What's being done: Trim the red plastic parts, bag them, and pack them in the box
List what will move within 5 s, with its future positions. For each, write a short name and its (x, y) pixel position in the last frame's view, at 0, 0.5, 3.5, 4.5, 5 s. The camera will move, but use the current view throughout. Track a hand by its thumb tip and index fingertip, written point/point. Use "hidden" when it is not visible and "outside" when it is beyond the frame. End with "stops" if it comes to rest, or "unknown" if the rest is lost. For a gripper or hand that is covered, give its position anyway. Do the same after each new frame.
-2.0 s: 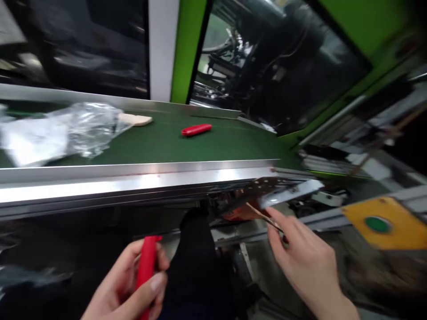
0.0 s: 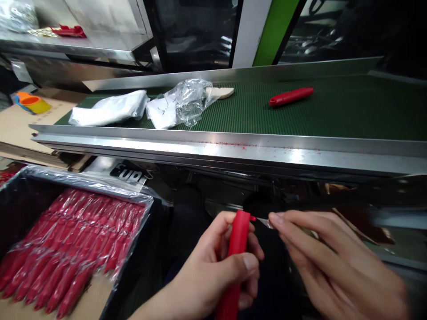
red plastic housing: (234, 267) (230, 266) (251, 217) (213, 277) (211, 267)
trimming knife with cream handle: (307, 233) (298, 232) hidden (264, 227) (261, 247)
left hand: (261, 257)/(252, 235) (249, 255)/(251, 234) (274, 223)/(261, 185) (213, 234)/(224, 237) (210, 227)/(219, 224)
right hand: (292, 238)/(271, 222) (283, 241)/(264, 221) unknown

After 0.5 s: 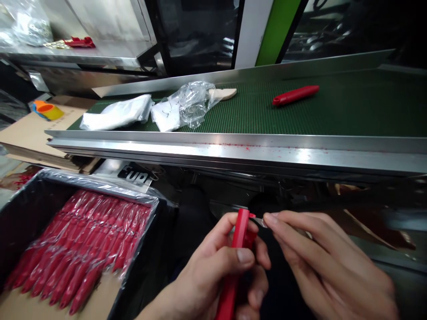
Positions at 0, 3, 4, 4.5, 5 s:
red plastic housing: (234, 267) (254, 217) (217, 277) (215, 268) (206, 243)
trimming knife with cream handle: (304, 233) hidden (268, 227) (265, 248) (255, 281)
left hand: (252, 256)/(254, 235) (277, 224)/(265, 185) (216, 235)/(228, 238) (214, 227)/(223, 225) (203, 209)/(211, 204)

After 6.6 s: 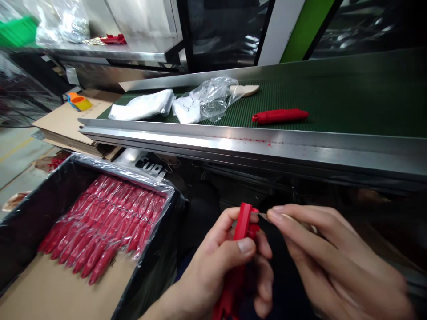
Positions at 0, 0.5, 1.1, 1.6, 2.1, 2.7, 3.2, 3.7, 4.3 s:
red plastic housing: (237, 265) (238, 270) (244, 288) (239, 294) (235, 298) (228, 228) (225, 217) (224, 215) (220, 209)
trimming knife with cream handle: (308, 228) (310, 232) (324, 222) (305, 230) (303, 228) (290, 260) (267, 267) (264, 267) (267, 248)
left hand: (254, 241)/(260, 233) (253, 241)/(263, 238) (249, 260)/(287, 253) (238, 239)/(292, 270) (243, 253)/(303, 293) (219, 198)/(242, 191) (210, 183)/(232, 177) (211, 183)/(229, 178) (206, 181)/(225, 176)
right hand: (293, 237)/(269, 218) (272, 249)/(265, 220) (307, 227)/(292, 210) (303, 245)/(270, 230) (296, 237)/(275, 230) (284, 264)/(260, 254) (265, 270)/(238, 261) (261, 275)/(236, 264) (270, 266)/(244, 255)

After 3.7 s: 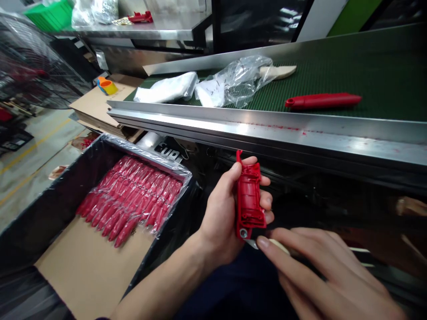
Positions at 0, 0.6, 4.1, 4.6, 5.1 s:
red plastic housing: (249, 197) (244, 192) (212, 108) (214, 110) (211, 107)
trimming knife with cream handle: (294, 253) (301, 236) (397, 95) stops
clear pack of small plastic bags: (233, 84) (233, 84) (250, 73) (254, 72) (258, 83)
left hand: (237, 164)/(258, 160) (232, 163)/(252, 159) (229, 89)/(225, 94) stops
right hand: (285, 262)/(259, 247) (296, 255)/(270, 238) unknown

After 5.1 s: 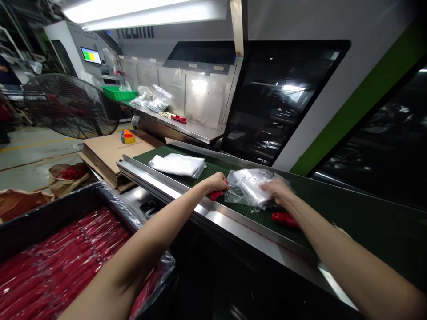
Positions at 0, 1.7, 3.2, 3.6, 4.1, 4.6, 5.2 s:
red plastic housing: (216, 194) outside hidden outside outside outside outside
clear pack of small plastic bags: (255, 188) (266, 193) stops
small clear plastic bag: (230, 187) outside outside outside outside outside outside
left hand: (233, 185)/(229, 186) outside outside outside outside outside outside

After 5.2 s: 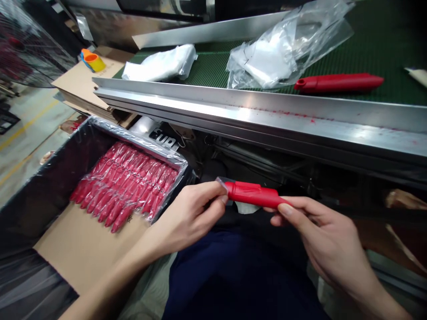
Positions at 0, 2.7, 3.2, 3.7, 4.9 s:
red plastic housing: (254, 196) (126, 218) hidden hidden hidden
red plastic housing: (338, 84) (338, 84) (338, 84) (327, 78) (286, 190)
small clear plastic bag: (222, 188) (126, 218) hidden hidden hidden
left hand: (224, 197)/(217, 212) (127, 222)/(127, 223) unknown

